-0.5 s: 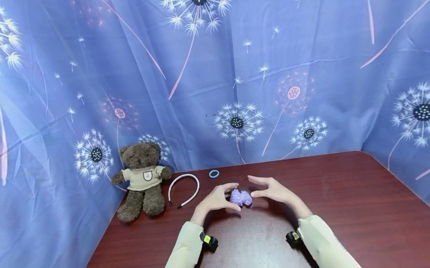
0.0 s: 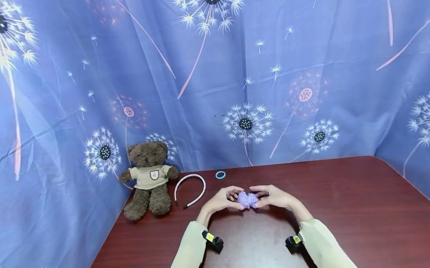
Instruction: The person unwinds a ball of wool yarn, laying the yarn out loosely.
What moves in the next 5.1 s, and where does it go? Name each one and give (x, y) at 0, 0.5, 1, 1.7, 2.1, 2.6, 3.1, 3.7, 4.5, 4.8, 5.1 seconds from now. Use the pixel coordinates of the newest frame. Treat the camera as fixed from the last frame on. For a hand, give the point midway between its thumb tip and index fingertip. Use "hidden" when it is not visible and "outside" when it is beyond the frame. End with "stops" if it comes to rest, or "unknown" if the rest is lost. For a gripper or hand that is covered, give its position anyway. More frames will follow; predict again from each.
lavender ball of wool yarn: (247, 200) (246, 193) (254, 158) (248, 153) (251, 156) (251, 155) (251, 153) (252, 152) (247, 147) stops
left hand: (245, 199) (245, 194) (252, 161) (245, 153) (249, 158) (248, 154) (246, 150) (253, 152) (246, 150) stops
right hand: (255, 196) (254, 190) (263, 156) (262, 144) (259, 149) (260, 148) (255, 153) (260, 149) (257, 153) stops

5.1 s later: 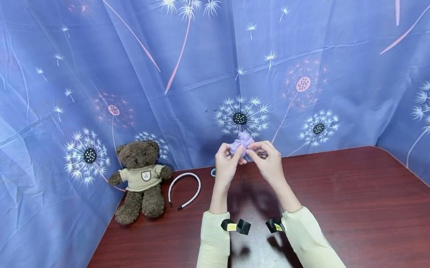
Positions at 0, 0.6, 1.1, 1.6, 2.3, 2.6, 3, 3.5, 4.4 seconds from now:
right hand: (250, 149) (253, 150) (254, 150) (254, 151) (253, 147) stops

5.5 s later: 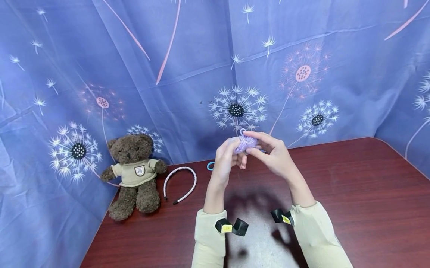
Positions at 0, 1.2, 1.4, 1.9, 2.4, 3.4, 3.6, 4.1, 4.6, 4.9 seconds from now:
left hand: (244, 144) (249, 140) (252, 144) (247, 141) (246, 141) (240, 140) (240, 140) (242, 140) (240, 140) (239, 138)

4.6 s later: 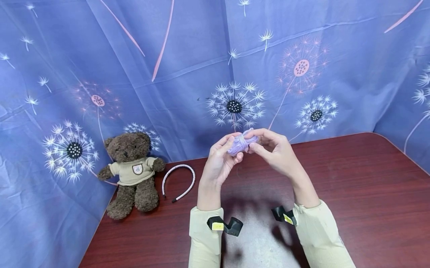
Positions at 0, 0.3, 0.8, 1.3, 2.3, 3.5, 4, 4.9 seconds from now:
left hand: (238, 137) (237, 135) (236, 135) (241, 136) (245, 138) stops

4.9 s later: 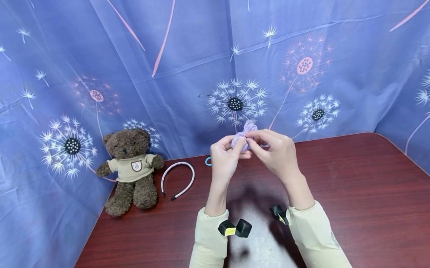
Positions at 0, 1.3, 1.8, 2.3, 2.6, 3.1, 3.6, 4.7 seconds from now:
lavender ball of wool yarn: (245, 135) (233, 131) (243, 140) (231, 139) (225, 141) (221, 150) (213, 147) (203, 146)
left hand: (248, 138) (234, 133) (241, 141) (232, 141) (225, 142) (221, 149) (212, 147) (201, 146)
right hand: (251, 138) (260, 132) (268, 129) (290, 121) (290, 123) (308, 119) (319, 119) (319, 128)

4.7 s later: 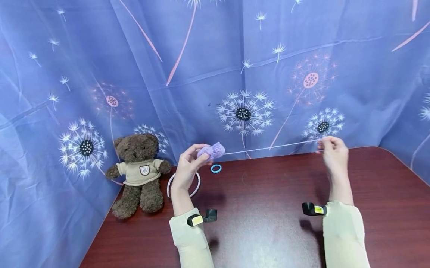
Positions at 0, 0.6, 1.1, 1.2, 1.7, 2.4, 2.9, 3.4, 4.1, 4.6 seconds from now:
lavender ball of wool yarn: (212, 152) (229, 153) (231, 157) (230, 154) (219, 153) (230, 145) (223, 144) (227, 153) (234, 166) (227, 162)
left hand: (210, 151) (228, 152) (231, 154) (229, 153) (219, 153) (228, 147) (228, 145) (229, 148) (239, 166) (231, 151)
right hand: (324, 138) (234, 163) (262, 144) (267, 142) (310, 133) (247, 153) (248, 154) (267, 142) (283, 137) (291, 135)

